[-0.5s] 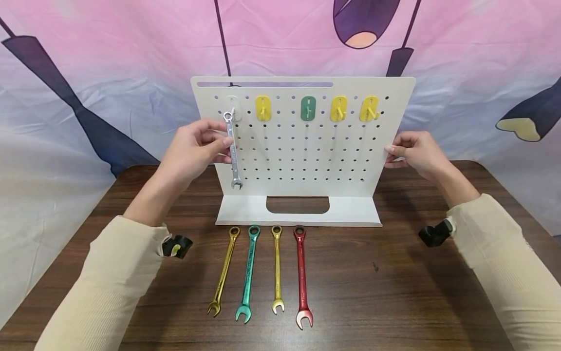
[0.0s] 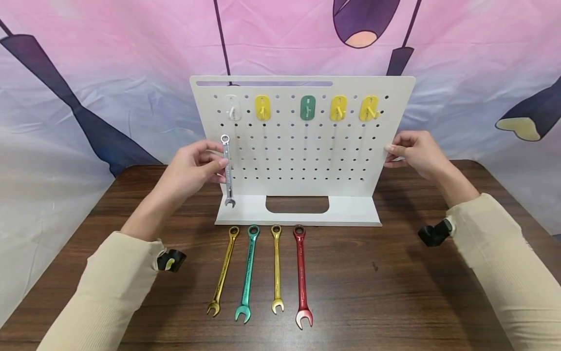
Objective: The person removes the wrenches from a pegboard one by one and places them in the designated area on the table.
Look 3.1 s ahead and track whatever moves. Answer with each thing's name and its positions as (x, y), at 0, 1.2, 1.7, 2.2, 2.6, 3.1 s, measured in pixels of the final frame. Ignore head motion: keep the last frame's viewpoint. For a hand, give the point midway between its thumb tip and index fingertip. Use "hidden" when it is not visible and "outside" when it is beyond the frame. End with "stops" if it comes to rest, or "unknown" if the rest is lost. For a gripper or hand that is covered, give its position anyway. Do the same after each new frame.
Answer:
small silver wrench: (228, 171) (212, 217) (211, 241) (208, 256) stops
left hand: (219, 157) (203, 205) (206, 229) (206, 244) stops

